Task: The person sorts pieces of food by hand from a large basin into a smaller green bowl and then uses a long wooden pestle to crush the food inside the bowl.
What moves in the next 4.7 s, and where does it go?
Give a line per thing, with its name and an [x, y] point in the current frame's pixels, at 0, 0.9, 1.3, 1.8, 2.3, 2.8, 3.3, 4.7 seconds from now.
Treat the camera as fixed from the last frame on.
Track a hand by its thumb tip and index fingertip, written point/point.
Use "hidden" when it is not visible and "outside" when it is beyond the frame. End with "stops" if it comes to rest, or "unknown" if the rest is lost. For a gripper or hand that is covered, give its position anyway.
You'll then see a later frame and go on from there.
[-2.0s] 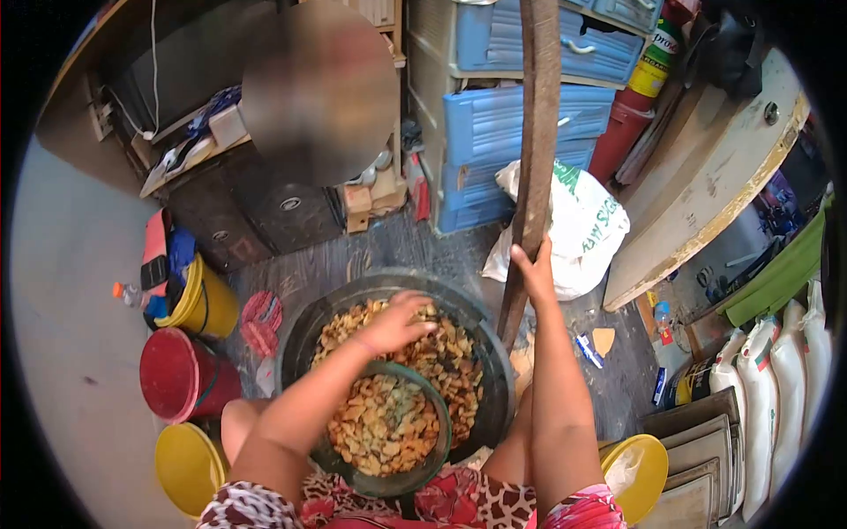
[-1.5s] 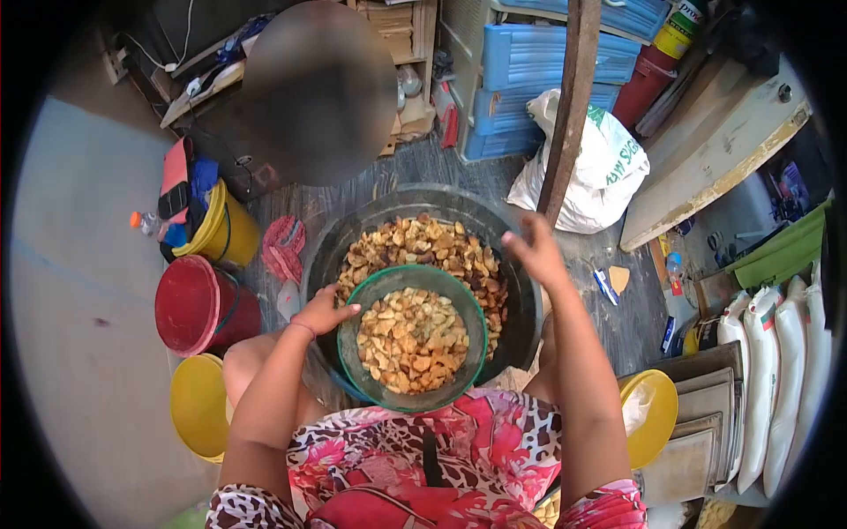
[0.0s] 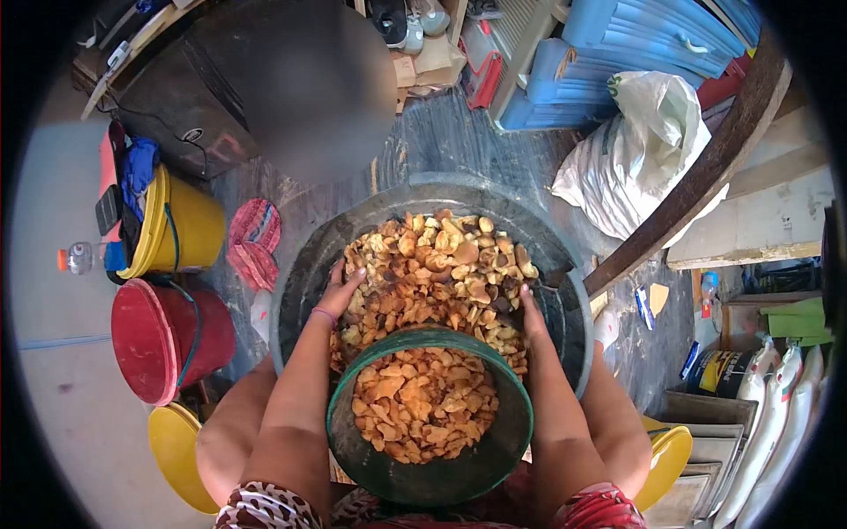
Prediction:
handful of bread pieces: hidden hidden [428, 293] [425, 293] [427, 292] [476, 377] hidden hidden
left hand: [363, 267]/[346, 259] [383, 283]/[353, 265] [403, 310]/[379, 272] [411, 316]/[390, 271] [423, 313]/[409, 268] [449, 437]/[457, 302] [359, 250]/[360, 258] [392, 264]/[390, 266]
right hand: [523, 284]/[520, 288] [458, 299]/[478, 283] [452, 317]/[472, 280] [447, 316]/[460, 271] [448, 309]/[444, 268] [499, 399]/[505, 314] [506, 275]/[514, 262] [465, 261]/[485, 251]

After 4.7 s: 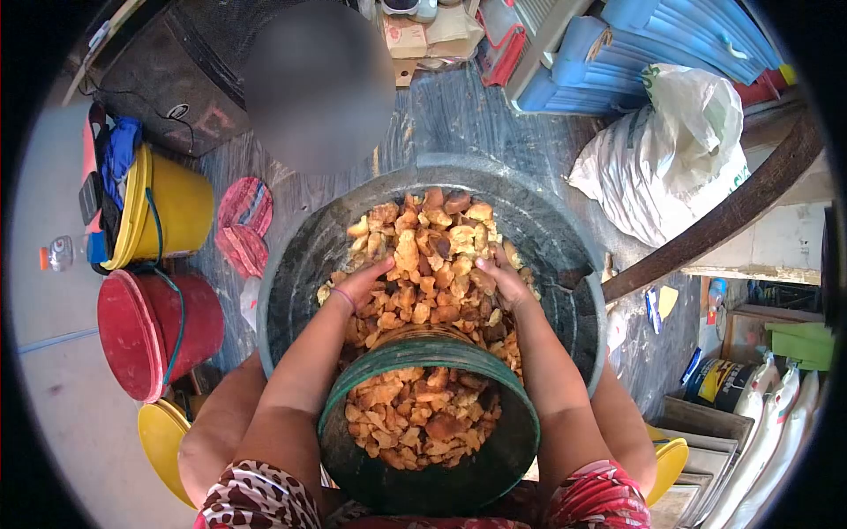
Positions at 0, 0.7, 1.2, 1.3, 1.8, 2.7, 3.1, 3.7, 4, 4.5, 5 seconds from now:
handful of bread pieces: [434, 264] [435, 266] [436, 269] [439, 265] [495, 316] hidden hidden hidden hidden hidden hidden
handful of bread pieces: hidden hidden hidden hidden hidden hidden hidden [427, 249] [450, 253] [476, 432] hidden
left hand: [393, 255]/[391, 255] [411, 280]/[410, 254] [420, 293]/[418, 259] [422, 294]/[423, 259] [477, 369]/[486, 264] [337, 253]/[342, 251] [375, 241]/[359, 241] [415, 263]/[415, 255] [436, 273]/[436, 254] [462, 482]/[487, 353] [380, 376]/[389, 321]
right hand: [475, 255]/[495, 242] [460, 268]/[472, 245] [464, 279]/[467, 247] [469, 282]/[473, 248] [548, 333]/[547, 253] [555, 270]/[540, 255] [493, 222]/[495, 230] [457, 248]/[457, 236] [489, 262]/[473, 235] [566, 495]/[522, 362] [549, 341]/[553, 294]

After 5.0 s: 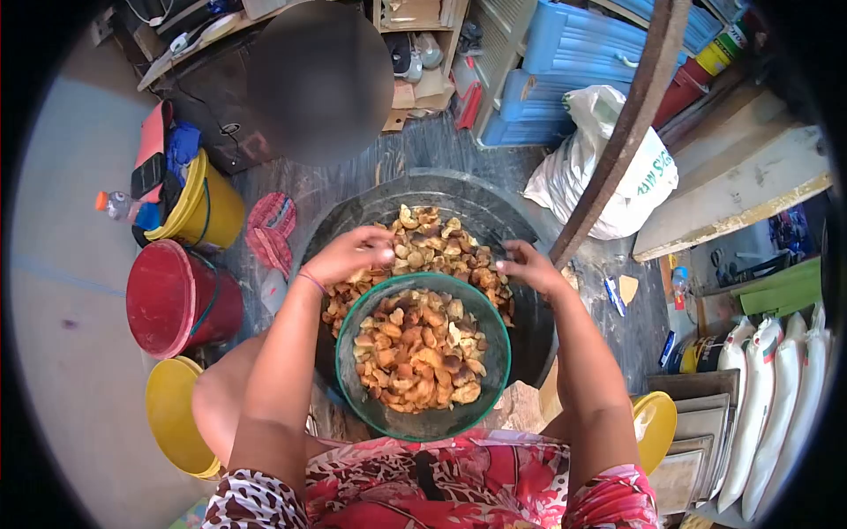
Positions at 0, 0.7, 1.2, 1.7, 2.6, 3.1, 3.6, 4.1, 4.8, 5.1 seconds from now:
handful of bread pieces: hidden hidden [423, 243] [447, 224] hidden hidden hidden hidden hidden hidden
handful of bread pieces: hidden hidden hidden hidden hidden hidden [425, 239] [442, 221] hidden hidden
left hand: [391, 262]/[396, 239] [384, 244]/[366, 251] [410, 244]/[408, 245] [438, 225]/[438, 208] [369, 217]/[369, 223] [389, 224]/[374, 227] [417, 232]/[406, 224] [431, 207]/[423, 188] [379, 259]/[386, 262] [368, 245]/[368, 251]
right hand: [499, 261]/[502, 243] [464, 245]/[470, 260] [440, 244]/[432, 246] [466, 223]/[456, 215] [492, 237]/[494, 237] [459, 217]/[461, 226] [436, 230]/[436, 242] [471, 207]/[456, 189] [486, 256]/[484, 260] [457, 244]/[442, 239]

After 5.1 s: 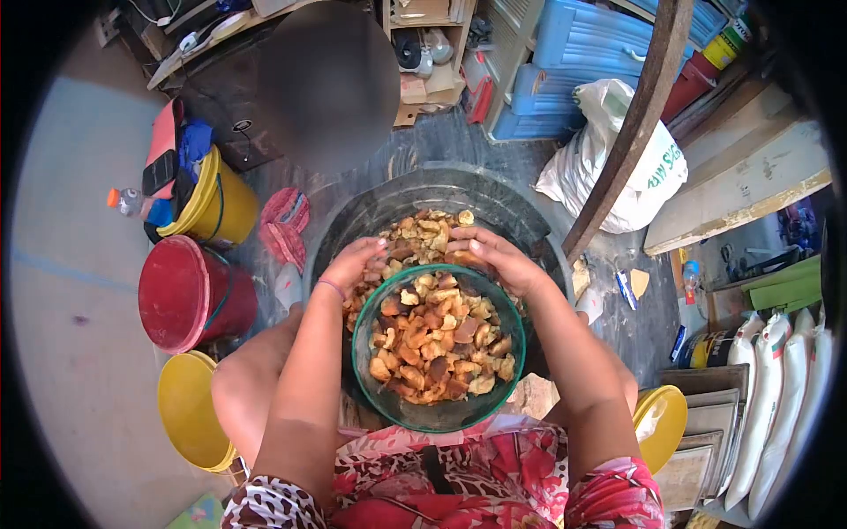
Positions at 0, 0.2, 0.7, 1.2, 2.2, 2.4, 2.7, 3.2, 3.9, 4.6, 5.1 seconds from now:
handful of bread pieces: hidden hidden hidden hidden [434, 241] [437, 233] [452, 211] [455, 315] hidden hidden hidden
handful of bread pieces: hidden hidden hidden hidden hidden hidden hidden hidden hidden [426, 225] [453, 206]
left hand: [383, 237]/[383, 243] [377, 242]/[375, 247] [367, 274]/[349, 281] [399, 251]/[387, 246] [429, 254]/[421, 228] [432, 243]/[428, 219] [445, 224]/[443, 192] [426, 350]/[471, 284] [378, 235]/[370, 245] [423, 231]/[425, 225] [449, 221]/[446, 186]
right hand: [472, 235]/[457, 230] [464, 260]/[449, 238] [493, 289]/[509, 300] [452, 256]/[470, 260] [444, 236]/[455, 235] [451, 231]/[452, 224] [472, 207]/[467, 197] [488, 336]/[457, 291] [477, 220]/[486, 234] [441, 226]/[451, 226] [480, 205]/[477, 186]

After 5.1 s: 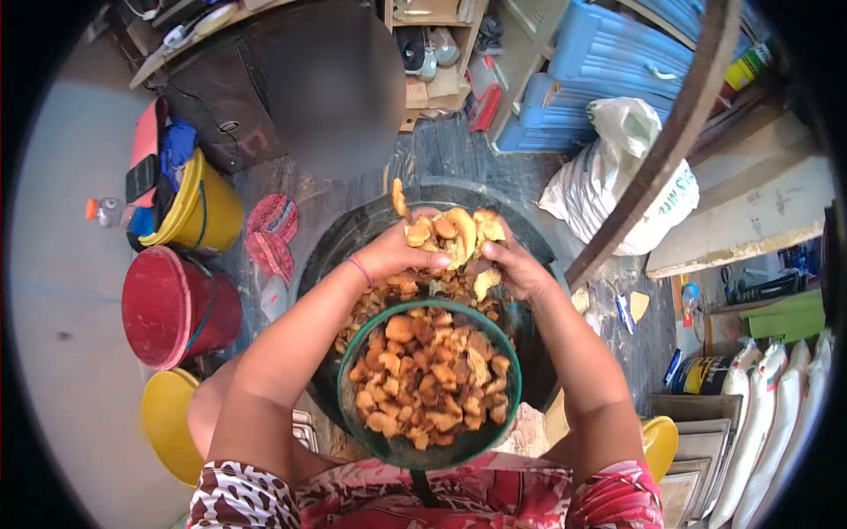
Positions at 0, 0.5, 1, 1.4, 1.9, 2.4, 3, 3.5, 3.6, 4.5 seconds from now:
handful of bread pieces: [453, 238] [448, 393] hidden hidden hidden hidden hidden hidden hidden hidden
handful of bread pieces: hidden hidden hidden hidden [428, 272] [445, 254] [441, 365] hidden hidden hidden
left hand: [447, 259]/[446, 214] [427, 416]/[425, 341] [348, 284]/[344, 287] [377, 294]/[362, 300] [431, 270]/[428, 278] [465, 258]/[464, 242] [447, 373]/[436, 330] [426, 452]/[421, 412] [434, 453]/[438, 414] [413, 418]/[430, 396]
right hand: [484, 242]/[480, 213] [472, 421]/[478, 345] [511, 319]/[521, 303] [476, 302]/[494, 304] [437, 274]/[451, 266] [465, 257]/[468, 237] [448, 393]/[468, 335] [438, 449]/[444, 415] [444, 423]/[458, 382] [472, 410]/[473, 386]

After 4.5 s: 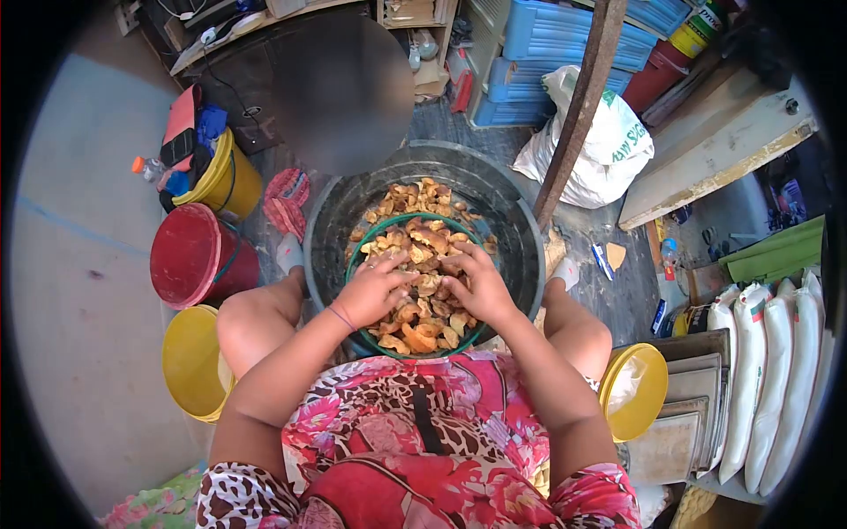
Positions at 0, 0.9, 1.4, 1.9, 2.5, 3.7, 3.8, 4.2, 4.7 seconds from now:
small bread piece: hidden [418, 278] [437, 276] hidden hidden hidden hidden hidden hidden
left hand: [405, 290]/[417, 272] [413, 282]/[409, 274] [417, 295]/[421, 281] [405, 241]/[403, 226] [397, 238]/[395, 222] [377, 268]/[376, 250] [376, 266]/[374, 248] [380, 259]/[377, 240] [410, 266]/[424, 242]
right hand: [450, 279]/[448, 258] [419, 293]/[420, 281] [443, 271]/[436, 270] [535, 378]/[523, 379] [443, 249]/[448, 234] [398, 391]/[400, 383] [404, 393]/[404, 382] [467, 517]/[448, 521] [458, 301]/[431, 263]

